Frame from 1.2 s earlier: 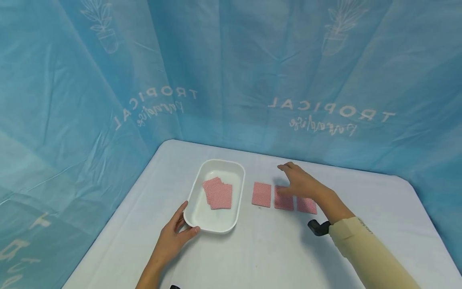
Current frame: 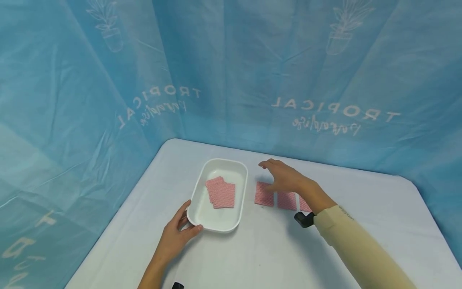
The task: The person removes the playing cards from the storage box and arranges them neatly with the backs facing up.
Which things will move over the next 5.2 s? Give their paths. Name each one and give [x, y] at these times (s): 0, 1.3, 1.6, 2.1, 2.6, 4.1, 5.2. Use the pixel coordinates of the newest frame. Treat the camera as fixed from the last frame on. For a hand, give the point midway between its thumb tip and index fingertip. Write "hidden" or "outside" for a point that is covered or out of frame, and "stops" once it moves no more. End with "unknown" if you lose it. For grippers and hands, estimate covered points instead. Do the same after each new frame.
red-backed playing card: [224, 196] [224, 196] [224, 196] [224, 196] [224, 195] [225, 190] [234, 184]
right hand: [263, 178] [229, 182] [225, 189] [223, 197] [224, 198] [224, 191] [234, 185]

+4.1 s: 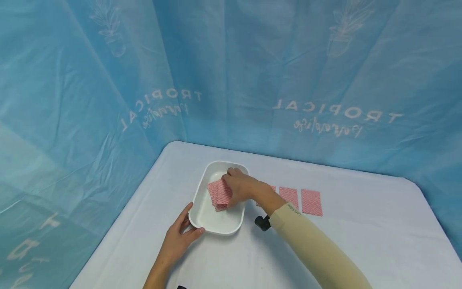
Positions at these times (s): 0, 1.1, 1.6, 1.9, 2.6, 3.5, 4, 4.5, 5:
red-backed playing card: [227, 192] [235, 186] [244, 184] [248, 184] [263, 186] [279, 191] [291, 194] [301, 196] [308, 197]
right hand: [226, 193] [235, 187] [244, 187] [247, 186] [261, 187] [278, 193] [289, 195] [300, 198] [307, 199]

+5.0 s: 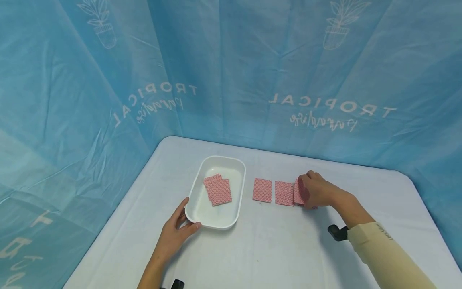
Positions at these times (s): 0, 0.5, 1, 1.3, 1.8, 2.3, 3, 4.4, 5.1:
red-backed playing card: [303, 192] [310, 195] [316, 195] [319, 196] [325, 198] stops
right hand: [302, 194] [308, 196] [313, 197] [318, 199] [321, 201] [326, 201] [320, 197] [277, 176] [255, 174]

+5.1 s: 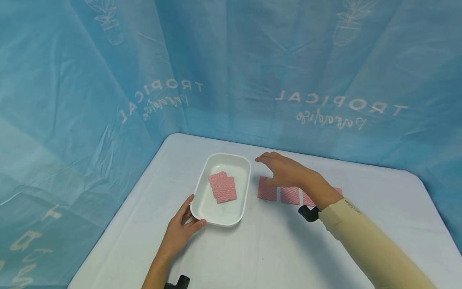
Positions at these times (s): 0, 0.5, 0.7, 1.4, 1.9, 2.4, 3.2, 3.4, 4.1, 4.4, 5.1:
red-backed playing card: [225, 189] [225, 189] [225, 189] [225, 189] [226, 188] [228, 185] [229, 187] [229, 189] [231, 185] [232, 185] [236, 179]
right hand: [261, 172] [244, 177] [238, 180] [227, 187] [227, 189] [228, 187] [229, 188] [229, 188] [232, 185] [234, 185] [237, 180]

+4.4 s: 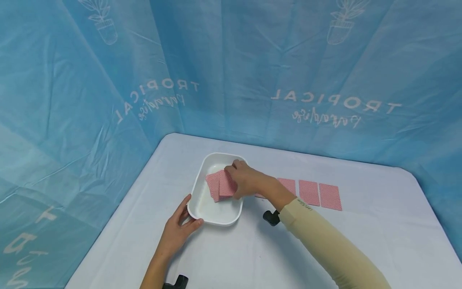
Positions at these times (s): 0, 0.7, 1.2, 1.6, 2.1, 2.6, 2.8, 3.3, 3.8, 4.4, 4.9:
red-backed playing card: [229, 184] [233, 178] [241, 179] [247, 178] [256, 179] [265, 180] [267, 181] [275, 183] [285, 184] [297, 186] [310, 189]
right hand: [231, 184] [234, 179] [242, 179] [248, 178] [256, 180] [267, 181] [269, 181] [275, 184] [285, 186] [298, 187] [312, 191]

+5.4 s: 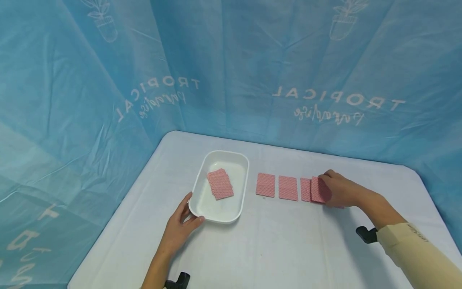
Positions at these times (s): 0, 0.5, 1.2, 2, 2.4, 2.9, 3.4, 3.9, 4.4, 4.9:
red-backed playing card: [321, 190] [331, 193] [344, 195] [354, 198] stops
right hand: [322, 192] [331, 195] [345, 199] [356, 200] [350, 195] [332, 184] [318, 180] [299, 180] [281, 172] [265, 170]

